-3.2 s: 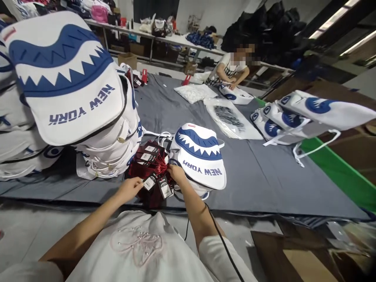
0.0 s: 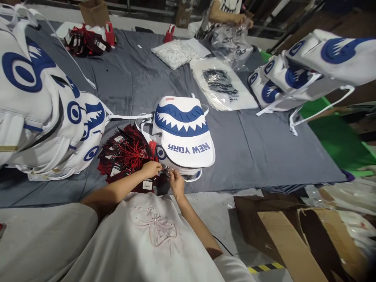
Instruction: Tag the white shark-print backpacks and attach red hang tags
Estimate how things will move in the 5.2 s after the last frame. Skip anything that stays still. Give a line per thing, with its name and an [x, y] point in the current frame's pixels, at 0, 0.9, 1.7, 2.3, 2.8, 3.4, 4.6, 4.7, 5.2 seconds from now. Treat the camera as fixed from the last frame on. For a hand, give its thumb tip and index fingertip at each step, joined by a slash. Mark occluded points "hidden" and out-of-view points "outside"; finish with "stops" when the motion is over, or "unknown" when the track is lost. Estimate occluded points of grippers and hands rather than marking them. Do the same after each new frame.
right hand: [172, 173]/[170, 174] [169, 169]/[168, 172] [169, 169]/[169, 173] [166, 173]/[165, 176] [165, 173]/[164, 176] [164, 173]/[164, 176] [167, 171]/[168, 171] stops

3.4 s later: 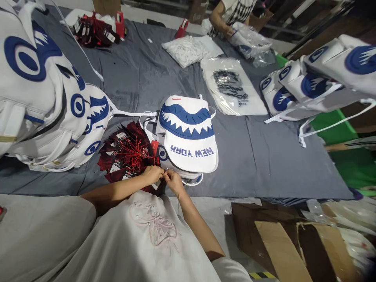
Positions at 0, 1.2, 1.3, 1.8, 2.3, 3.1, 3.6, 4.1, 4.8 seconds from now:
bundle of red hang tags: [126, 152] [126, 152] [126, 152] [126, 152] [126, 152] [125, 157] [128, 162] [95, 207] outside
dark red hang tag set with barcode label: [157, 186] [156, 183] [155, 181] [155, 183] [161, 185] [162, 183] [168, 187] [166, 180] [166, 180]
left hand: [164, 176]/[161, 176] [163, 175]/[163, 178] [163, 176]/[164, 177] [163, 176]/[163, 177] [164, 177]/[164, 178] [144, 168]/[144, 166] [138, 157]/[141, 154] [33, 197]/[51, 194] outside
right hand: [164, 176]/[164, 179] [167, 173]/[168, 174] [167, 173]/[168, 174] [168, 172]/[169, 174] [166, 173]/[168, 175] [168, 174]/[169, 173] [173, 177]/[173, 175] [141, 171]/[143, 168] [85, 177]/[87, 174]

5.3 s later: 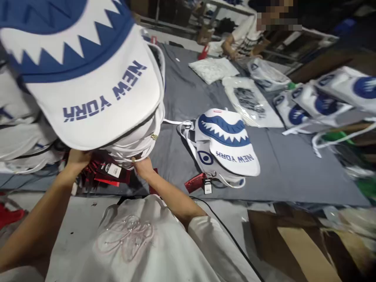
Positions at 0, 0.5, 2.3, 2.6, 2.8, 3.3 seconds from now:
bundle of red hang tags: [100, 171] [125, 160] [82, 160] [109, 159] [117, 157] [113, 155]
dark red hang tag set with barcode label: [154, 188] [154, 188] hidden [143, 156] [149, 156] [146, 159]
left hand: [97, 149]/[97, 146] [123, 145]/[123, 141] [72, 148]/[70, 143] [107, 142]/[106, 137] [113, 140]/[114, 135] [102, 130]/[106, 124]
right hand: [134, 162]/[132, 160] [169, 157]/[169, 150] unknown

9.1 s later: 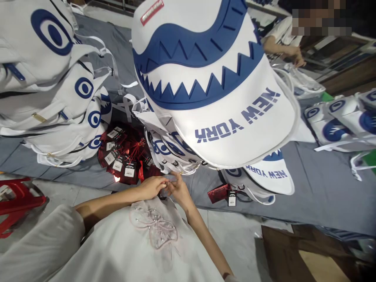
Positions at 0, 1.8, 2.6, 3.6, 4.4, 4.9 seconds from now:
dark red hang tag set with barcode label: [163, 190] [160, 180] [169, 176] [166, 174] [164, 180] [166, 177]
left hand: [164, 184]/[169, 182] [163, 167]/[161, 164] [167, 165]/[164, 165] [169, 162]/[167, 163] stops

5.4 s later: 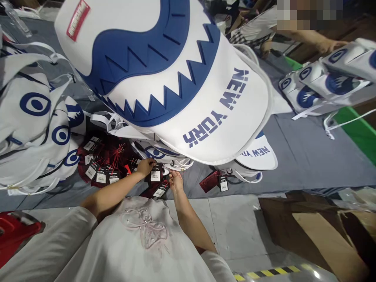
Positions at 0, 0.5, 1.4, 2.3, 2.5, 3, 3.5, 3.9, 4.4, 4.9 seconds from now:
left hand: [157, 163]/[155, 163] [159, 167]/[161, 166] [161, 166]/[164, 167] [158, 167]/[160, 171] [159, 168]/[160, 169] [159, 168]/[160, 171] [159, 167]/[161, 169] [160, 167]/[161, 166] [162, 168]/[159, 167] [162, 170]/[160, 168]
right hand: [173, 167]/[171, 169] [163, 171]/[162, 171] [164, 167]/[163, 168] [165, 169]/[161, 169] [163, 171]/[160, 170] [164, 169]/[161, 168] stops

